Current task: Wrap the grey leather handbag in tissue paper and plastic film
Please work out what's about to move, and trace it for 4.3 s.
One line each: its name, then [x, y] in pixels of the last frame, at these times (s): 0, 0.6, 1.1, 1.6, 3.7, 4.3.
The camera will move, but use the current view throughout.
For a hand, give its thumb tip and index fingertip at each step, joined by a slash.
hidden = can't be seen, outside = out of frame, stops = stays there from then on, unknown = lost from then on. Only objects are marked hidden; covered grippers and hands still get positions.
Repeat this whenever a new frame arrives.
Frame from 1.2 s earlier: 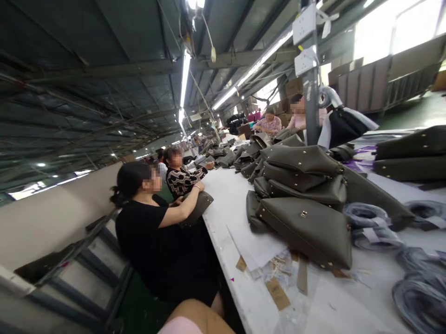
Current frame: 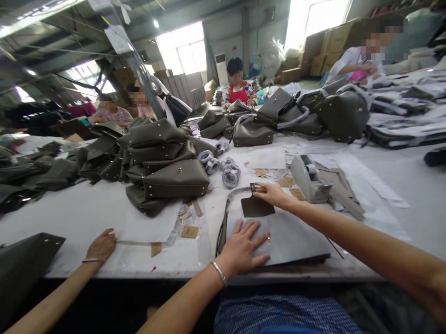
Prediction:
white foam pad: hidden hidden hidden hidden [324, 143] [267, 234]
left hand: [270, 259]/[270, 235] [269, 262]/[266, 236] [269, 269]/[280, 261] [273, 274]/[284, 259] [269, 267]/[282, 258] [266, 270]/[279, 257]
right hand: [256, 195]/[251, 186] [278, 238]/[263, 234] [275, 244]/[260, 239] [268, 243]/[271, 246] [348, 139]/[342, 133] [284, 247]/[268, 232]

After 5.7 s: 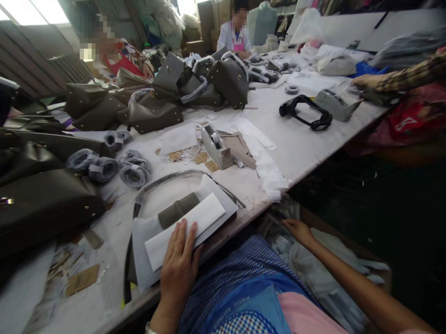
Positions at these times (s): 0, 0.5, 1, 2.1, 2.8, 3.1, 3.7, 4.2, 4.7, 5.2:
grey leather handbag with tissue cover: [181, 227] [187, 220] [186, 221] [183, 225] [183, 224] [182, 224] [185, 223] [184, 223] [185, 222] [181, 224]
left hand: [200, 243]/[196, 224] [197, 244]/[196, 223] [193, 247]/[197, 222] [189, 251]/[194, 222] [190, 245]/[197, 224] [198, 244]/[198, 223] [195, 243]/[198, 220] [199, 242]/[198, 219] [199, 241]/[199, 218] [195, 243]/[202, 220]

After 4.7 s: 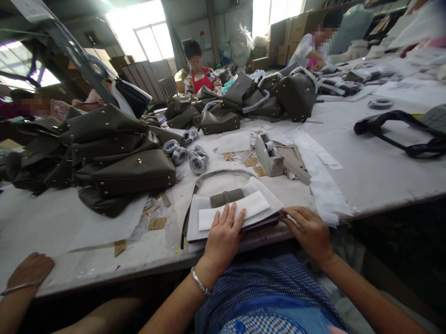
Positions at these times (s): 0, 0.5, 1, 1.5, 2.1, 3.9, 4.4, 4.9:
grey leather handbag with tissue cover: [231, 209] [230, 209] [230, 210] [227, 209] [224, 207] [226, 208] [226, 215] [218, 214]
white foam pad: [234, 211] [231, 213] [232, 213] [228, 213] [222, 212] [225, 212] [228, 220] [219, 219]
white tissue paper strip: hidden hidden hidden hidden [325, 191] [252, 242] [254, 245] [252, 246]
left hand: [240, 230]/[245, 210] [237, 229]/[246, 212] [235, 230]/[247, 212] [241, 231]/[242, 212] [234, 226]/[234, 209] [231, 227]/[237, 212] [234, 235]/[243, 221] [225, 234]/[233, 222]
right hand: [284, 218]/[284, 212] [268, 220]/[254, 213] [279, 219]/[280, 206] [271, 205]/[265, 206] [324, 184]/[320, 178] [268, 184]/[263, 183] [238, 186]/[245, 185] [240, 184]/[245, 185]

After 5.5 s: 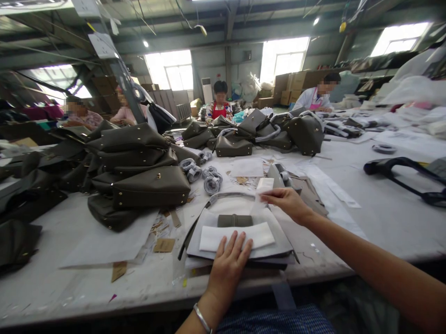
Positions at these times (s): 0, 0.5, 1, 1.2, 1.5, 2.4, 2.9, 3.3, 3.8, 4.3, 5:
white tissue paper strip: [266, 190] [268, 251] [274, 252] [270, 249] [271, 251] [271, 245] [271, 248] [272, 249] [269, 244] [268, 240] [269, 240]
left hand: [245, 257]/[252, 241] [238, 249]/[251, 232] [238, 251]/[257, 232] [243, 251]/[263, 236] [240, 251]/[262, 236] [242, 250]/[263, 237] [253, 253]/[263, 238] [250, 254]/[263, 238] [259, 263]/[263, 239] [267, 255]/[264, 240] [265, 256]/[268, 240]
right hand: [261, 198]/[259, 197] [283, 261]/[264, 256] [283, 275]/[267, 251] [284, 274]/[271, 264] [296, 275]/[287, 265] [297, 274]/[290, 272] [248, 219]/[250, 219] [263, 241]/[253, 221] [271, 254]/[257, 228] [268, 256]/[258, 228] [293, 290]/[279, 283]

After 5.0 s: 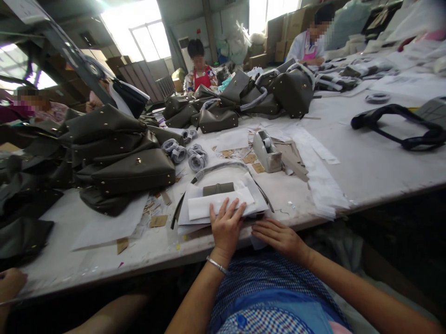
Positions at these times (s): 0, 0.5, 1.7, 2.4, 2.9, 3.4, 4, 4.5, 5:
white tissue paper strip: [247, 204] [253, 239] [248, 204] [247, 204] [246, 203] [246, 202] [246, 205] stops
piece of clear tape: hidden hidden hidden hidden [275, 155] [282, 167] [242, 200] [242, 200] hidden
right hand: [267, 240]/[254, 236] [267, 253]/[254, 253] [241, 197]/[244, 195] [266, 139]/[267, 144] [278, 153]/[277, 160] [282, 169]/[283, 172] [247, 203]/[249, 204] [243, 202]/[242, 193] [238, 192]/[231, 179]

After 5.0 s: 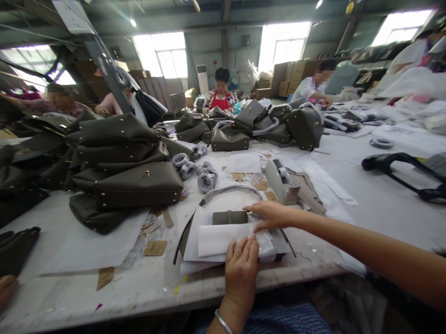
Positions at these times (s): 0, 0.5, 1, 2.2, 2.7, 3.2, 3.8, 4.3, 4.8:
grey leather handbag with tissue cover: [232, 235] [231, 234] [242, 230] hidden hidden [241, 227] [238, 223] [233, 207] [268, 227]
white foam pad: [233, 239] [233, 238] [244, 233] hidden hidden [241, 230] [237, 224] [229, 200] [267, 229]
white tissue paper strip: [264, 243] [264, 240] [273, 230] hidden hidden [270, 223] [265, 220] [250, 201] [306, 228]
white tissue paper strip: hidden hidden hidden [343, 211] [344, 190] [317, 263] [289, 309] [264, 310] [259, 317]
left hand: [254, 253]/[259, 241] [255, 255]/[259, 240] [234, 259]/[245, 240] unknown
right hand: [253, 224]/[245, 207] [260, 245]/[252, 221] [285, 244]/[268, 226] [341, 201]/[333, 200] [351, 191]/[344, 192] [330, 264]/[319, 265] [289, 277]/[288, 246] [243, 260]/[235, 235] [273, 326]/[255, 307]

